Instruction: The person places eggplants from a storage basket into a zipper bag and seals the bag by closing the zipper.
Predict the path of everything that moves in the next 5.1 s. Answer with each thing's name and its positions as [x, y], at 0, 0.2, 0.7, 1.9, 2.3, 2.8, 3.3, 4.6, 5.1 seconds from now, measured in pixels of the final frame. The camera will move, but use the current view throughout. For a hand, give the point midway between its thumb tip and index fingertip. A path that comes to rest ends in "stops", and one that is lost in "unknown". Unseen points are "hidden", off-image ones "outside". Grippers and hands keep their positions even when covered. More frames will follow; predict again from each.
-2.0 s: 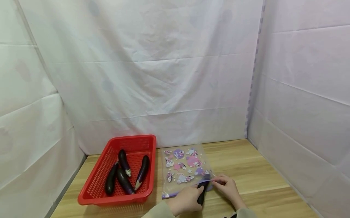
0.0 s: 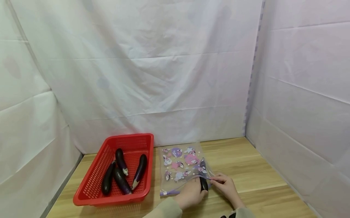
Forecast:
dark purple eggplant: [204, 177] [204, 176] [204, 172] [203, 165] stops
left hand: [204, 187] [205, 187] [203, 180] [207, 184] [205, 197] [174, 173] [144, 161] [142, 172] [143, 173]

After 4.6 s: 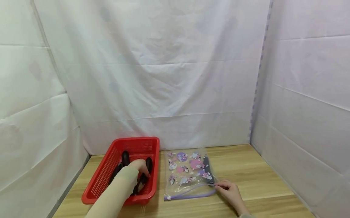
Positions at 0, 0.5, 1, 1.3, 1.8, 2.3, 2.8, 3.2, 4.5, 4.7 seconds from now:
dark purple eggplant with pale stem: [145, 174] [146, 174] [146, 173] [145, 172] [145, 169] [143, 168] [142, 168] stops
left hand: [147, 174] [148, 176] [147, 176] [146, 176] [145, 173] [144, 171] [143, 169] [143, 170] [142, 167] [142, 166]

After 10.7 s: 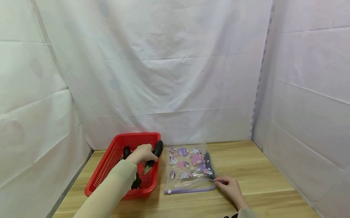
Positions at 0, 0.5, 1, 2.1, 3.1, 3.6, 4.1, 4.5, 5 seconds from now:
dark purple eggplant with pale stem: [155, 157] [157, 157] [158, 159] [162, 159] [168, 162] [171, 166] [175, 171] [180, 176] [185, 182]
left hand: [154, 159] [156, 161] [158, 162] [162, 162] [167, 167] [170, 171] [174, 177] [177, 181] [183, 187]

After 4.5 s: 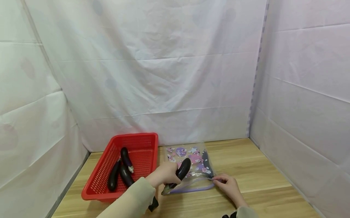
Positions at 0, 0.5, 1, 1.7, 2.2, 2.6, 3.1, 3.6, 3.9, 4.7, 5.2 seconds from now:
dark purple eggplant with pale stem: [179, 176] [184, 182] [187, 187] [195, 197] [193, 195] [192, 194] [193, 193] [196, 189] [197, 187] [197, 181] [197, 180]
left hand: [176, 181] [182, 187] [187, 194] [192, 203] [190, 201] [191, 200] [191, 199] [194, 197] [196, 195] [194, 195] [189, 199]

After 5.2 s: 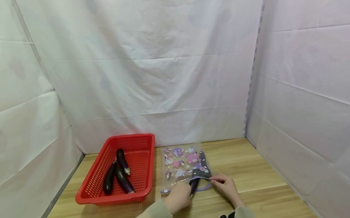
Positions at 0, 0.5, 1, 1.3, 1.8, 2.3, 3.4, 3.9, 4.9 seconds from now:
dark purple eggplant with pale stem: [195, 180] [194, 175] [194, 174] [194, 173] [196, 171] [197, 170] stops
left hand: [187, 200] [188, 195] [187, 195] [190, 189] [192, 185] [194, 184] [186, 192] [168, 181] [130, 153]

